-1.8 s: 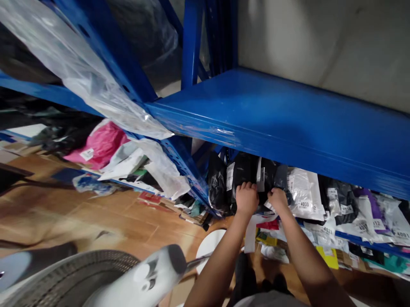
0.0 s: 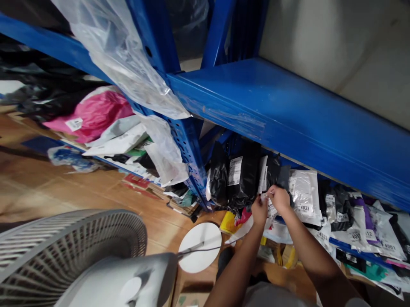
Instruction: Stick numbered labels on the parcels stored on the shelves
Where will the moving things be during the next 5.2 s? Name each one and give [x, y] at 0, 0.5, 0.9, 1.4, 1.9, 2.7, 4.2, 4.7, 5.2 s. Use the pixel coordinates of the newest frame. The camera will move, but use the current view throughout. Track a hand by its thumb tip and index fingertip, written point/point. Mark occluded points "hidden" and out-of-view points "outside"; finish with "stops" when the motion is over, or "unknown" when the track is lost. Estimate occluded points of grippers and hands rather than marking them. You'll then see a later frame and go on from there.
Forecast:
white strip of numbered labels: [270, 211] [268, 214] [270, 218] [261, 210] [266, 214] [266, 215] [252, 212] [247, 204] [248, 204]
left hand: [265, 196]/[266, 196] [263, 195]/[265, 198] [266, 198]/[266, 205] [257, 199]/[258, 203] [255, 195]/[259, 197] [257, 194]/[256, 195] unknown
right hand: [268, 192]/[267, 194] [267, 191]/[267, 192] [268, 190]/[268, 193] [266, 192]/[258, 192] [259, 193]/[258, 190] [262, 191]/[259, 190] [254, 195]/[253, 195] [248, 189]/[241, 187] [245, 186]/[244, 187]

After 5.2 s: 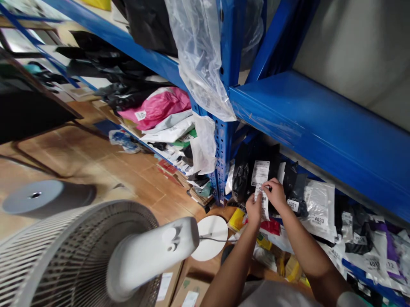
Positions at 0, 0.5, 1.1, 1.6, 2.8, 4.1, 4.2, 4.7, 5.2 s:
white strip of numbered labels: [263, 203] [256, 202] [246, 201] [252, 204] [247, 209] [236, 198] [237, 197] [238, 201] [239, 200]
slim glossy black parcel: [241, 175] [241, 175] [246, 167] [238, 171] stops
right hand: [263, 186]/[261, 187] [264, 187]/[263, 180] [245, 182]/[247, 184] [247, 186]/[248, 187] [241, 187]/[243, 184] [234, 183]/[238, 182] [235, 184]/[238, 183] [235, 182]/[236, 180] [237, 180]/[236, 180]

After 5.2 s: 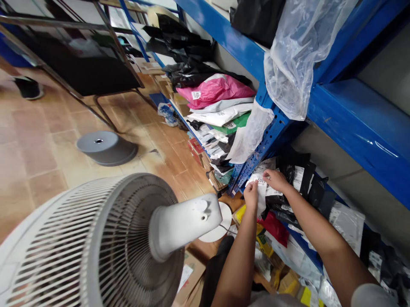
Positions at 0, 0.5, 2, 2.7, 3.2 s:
white strip of numbered labels: [261, 199] [260, 207] [255, 208] [255, 212] [252, 206]
slim glossy black parcel: [284, 171] [284, 171] [284, 171] [305, 181] [278, 170]
left hand: [257, 180]/[258, 186] [257, 183]/[259, 183] [261, 179]/[256, 174] [269, 170]/[258, 173] [264, 169]/[255, 171]
right hand: [264, 178]/[262, 178] [261, 182]/[263, 182] [299, 196]/[304, 186] [288, 182]/[288, 175] [279, 178]/[291, 178]

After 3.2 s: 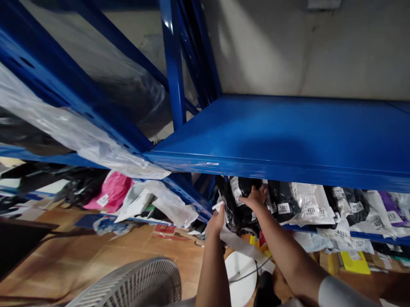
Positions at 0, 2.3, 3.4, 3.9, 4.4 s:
white strip of numbered labels: [236, 241] [255, 253] [237, 206] [241, 245] [241, 243]
large black parcel with white shipping label: [249, 191] [265, 194] hidden [263, 192] [263, 192]
slim glossy black parcel: [226, 198] [245, 197] [246, 196] [242, 198] [239, 190]
small white parcel: [218, 203] [238, 205] [237, 196] [234, 201] [233, 201]
left hand: [221, 203]/[220, 208] [253, 221]/[239, 209] [245, 217]/[239, 206] [236, 219]/[235, 206] [235, 220]/[229, 207]
right hand: [237, 200]/[250, 189] [258, 203]/[266, 190] unknown

